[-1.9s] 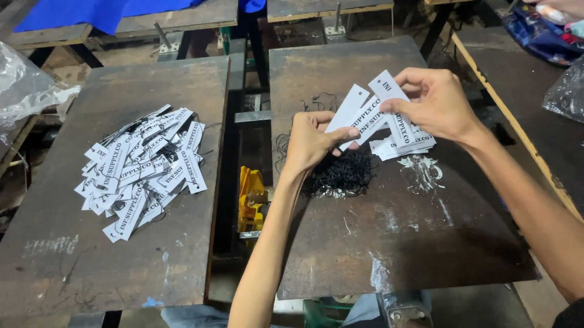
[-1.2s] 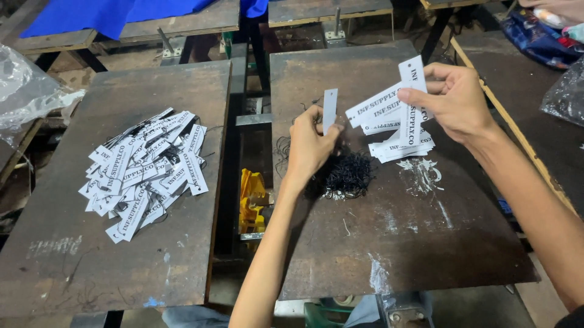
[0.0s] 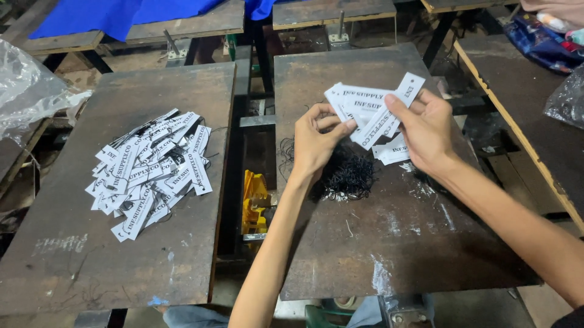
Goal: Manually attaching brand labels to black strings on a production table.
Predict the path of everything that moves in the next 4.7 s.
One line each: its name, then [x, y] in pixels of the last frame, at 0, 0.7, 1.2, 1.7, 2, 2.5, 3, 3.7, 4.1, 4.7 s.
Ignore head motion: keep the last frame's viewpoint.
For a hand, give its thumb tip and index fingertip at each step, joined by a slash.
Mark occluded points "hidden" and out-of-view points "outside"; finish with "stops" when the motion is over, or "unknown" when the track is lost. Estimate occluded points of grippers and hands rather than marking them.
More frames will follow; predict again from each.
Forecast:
bunch of white brand tags: [376, 107] [364, 118] [371, 112] [396, 148] [392, 152] [390, 151] hidden hidden hidden hidden
thin black string: hidden hidden hidden hidden hidden hidden hidden [326, 130] [331, 123] [349, 125]
left hand: [358, 125]/[345, 113] [357, 125]/[350, 110] [372, 130]/[351, 111] [346, 114]/[336, 109] [331, 116]/[328, 116] [317, 132]/[315, 121] [305, 133]/[304, 132] [310, 129]/[310, 128] [324, 118]/[319, 104] [337, 135]/[341, 129]
right hand: [385, 97]/[393, 89] [359, 125]/[368, 110] [368, 114]/[372, 103] [393, 144]/[389, 138] [383, 141]/[381, 136] [374, 133]/[372, 134] [348, 128]/[348, 128] [336, 132]/[350, 133] [335, 121]/[344, 120] [364, 122]/[359, 110]

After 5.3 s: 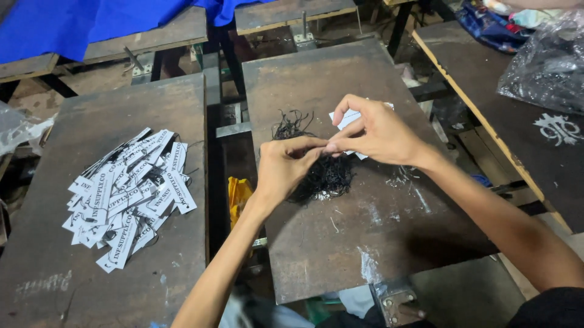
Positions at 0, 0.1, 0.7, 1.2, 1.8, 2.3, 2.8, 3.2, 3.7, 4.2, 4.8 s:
white brand tag: hidden hidden [386, 142] [378, 141] [329, 137] [324, 137] [320, 134] [317, 133] [319, 134] [310, 139] [263, 124]
thin black string: [326, 147] [324, 146] [306, 138] [304, 137] [305, 140] [302, 140] [300, 132] [300, 130] [328, 99] [337, 94] [247, 132]
left hand: [324, 150]/[332, 139] [323, 148]/[327, 141] [303, 139]/[306, 134] [300, 138]/[304, 131] [306, 139]/[311, 130] [303, 141]/[308, 129] [296, 137]/[302, 131] [294, 137]/[302, 129] [294, 128]/[294, 128] [281, 145]/[286, 155] [241, 138]/[243, 134]
right hand: [332, 149]/[335, 126] [342, 140]/[345, 121] [374, 141]/[374, 139] [378, 151]/[378, 144] [325, 138]/[324, 127] [318, 135]/[317, 125] [310, 132]/[303, 124] [308, 132]/[308, 131] [361, 76]/[361, 76] [390, 54]/[392, 55] [322, 162]/[319, 164]

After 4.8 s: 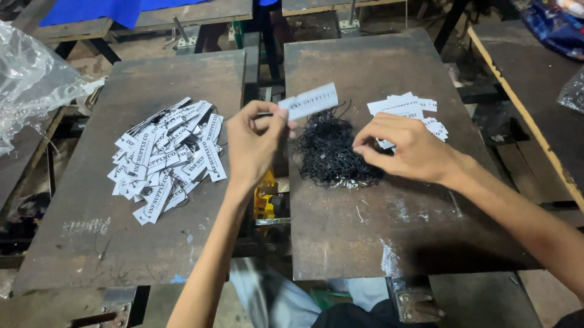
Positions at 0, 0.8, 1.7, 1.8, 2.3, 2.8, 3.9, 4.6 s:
white brand tag: [308, 101] [211, 117] [145, 145] [145, 145] hidden hidden hidden hidden
thin black string: [292, 108] [184, 130] hidden hidden hidden hidden hidden hidden
thin black string: hidden hidden [350, 158] [351, 152] [361, 133] [363, 126] [386, 75] [385, 99]
left hand: [285, 112]/[287, 109] [177, 129]/[181, 125] [108, 149]/[112, 146] [141, 142]/[141, 139] [270, 135]/[277, 135] [351, 142]/[352, 146] [325, 155]/[320, 166] [369, 134]/[371, 132]
right hand: [360, 147]/[357, 149] [359, 128]/[356, 128] [355, 155]/[355, 163] [354, 150]/[354, 154] [366, 116]/[366, 121] [368, 105]/[371, 113] [396, 61]/[397, 69] [395, 77]/[394, 78]

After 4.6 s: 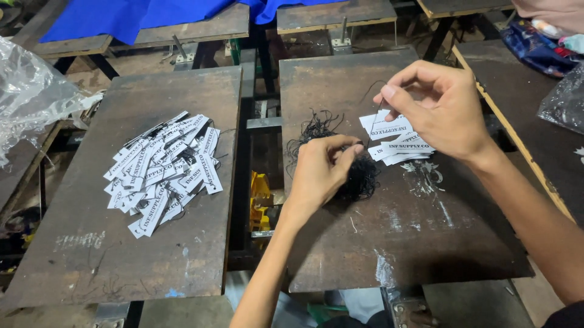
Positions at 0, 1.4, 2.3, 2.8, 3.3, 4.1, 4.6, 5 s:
white brand tag: hidden hidden hidden [405, 145] [407, 140] [370, 163] stops
thin black string: [373, 114] [358, 153] [345, 153] [349, 158] [349, 160] stops
left hand: [360, 146]/[362, 144] [361, 134]/[361, 129] [342, 156]/[342, 149] [345, 159]/[347, 154] [346, 163]/[346, 156] [345, 171]/[345, 158] [345, 171]/[347, 158] [346, 166]/[352, 161]
right hand: [382, 94]/[381, 95] [364, 176]/[358, 178] [397, 153]/[399, 149] [400, 149]/[400, 141] [405, 141]/[401, 136] [360, 163]/[353, 150] [359, 160]/[353, 149] [355, 162]/[346, 160]

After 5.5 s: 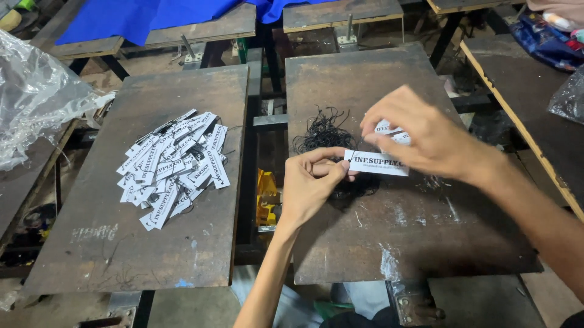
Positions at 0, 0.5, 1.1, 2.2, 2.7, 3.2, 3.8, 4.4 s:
white brand tag: [376, 164] [375, 165] [341, 127] [346, 135] [253, 133] [149, 159] stops
thin black string: [356, 147] [386, 91] [341, 133] [344, 137] [234, 151] hidden hidden hidden
left hand: [348, 163]/[352, 154] [340, 163]/[343, 154] [315, 148]/[313, 136] [315, 150]/[316, 137] [233, 157]/[230, 143] [132, 181]/[125, 174] [232, 173]/[236, 168] [285, 171]/[288, 163]
right hand: [369, 142]/[366, 138] [423, 44]/[427, 44] [391, 138]/[387, 134] [373, 134]/[372, 133] [385, 137]/[377, 127] [400, 147]/[396, 148] [347, 193]/[345, 192] [336, 203]/[335, 195]

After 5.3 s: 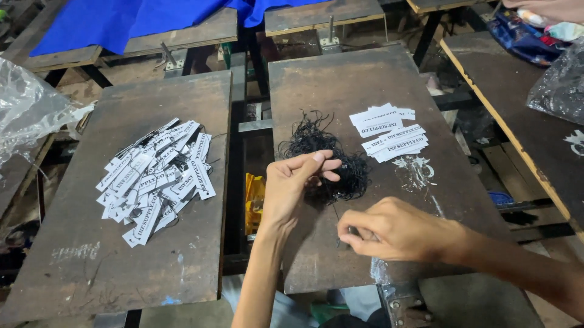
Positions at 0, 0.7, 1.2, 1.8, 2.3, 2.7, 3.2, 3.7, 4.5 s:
white brand tag: hidden hidden [398, 140] [400, 141] [392, 143] [364, 166] [359, 169] [353, 171] [362, 173]
thin black string: [332, 202] [333, 175] [338, 174] [343, 173] [343, 172] [339, 171] [336, 172] [335, 170] [340, 156]
left hand: [323, 156]/[330, 151] [334, 168]/[334, 153] [338, 169]/[339, 162] [337, 172]/[335, 167] [337, 170]/[340, 164] [334, 171]/[341, 167] [335, 173]/[344, 166] [337, 173]/[341, 166] [328, 183]/[330, 181]
right hand: [348, 236]/[339, 235] [395, 140]/[390, 136] [393, 143]/[394, 141] [394, 145]/[396, 140] [386, 147]/[384, 140] [348, 165]/[349, 156] [345, 164]/[338, 155] [345, 167]/[333, 166] [353, 137]/[353, 137]

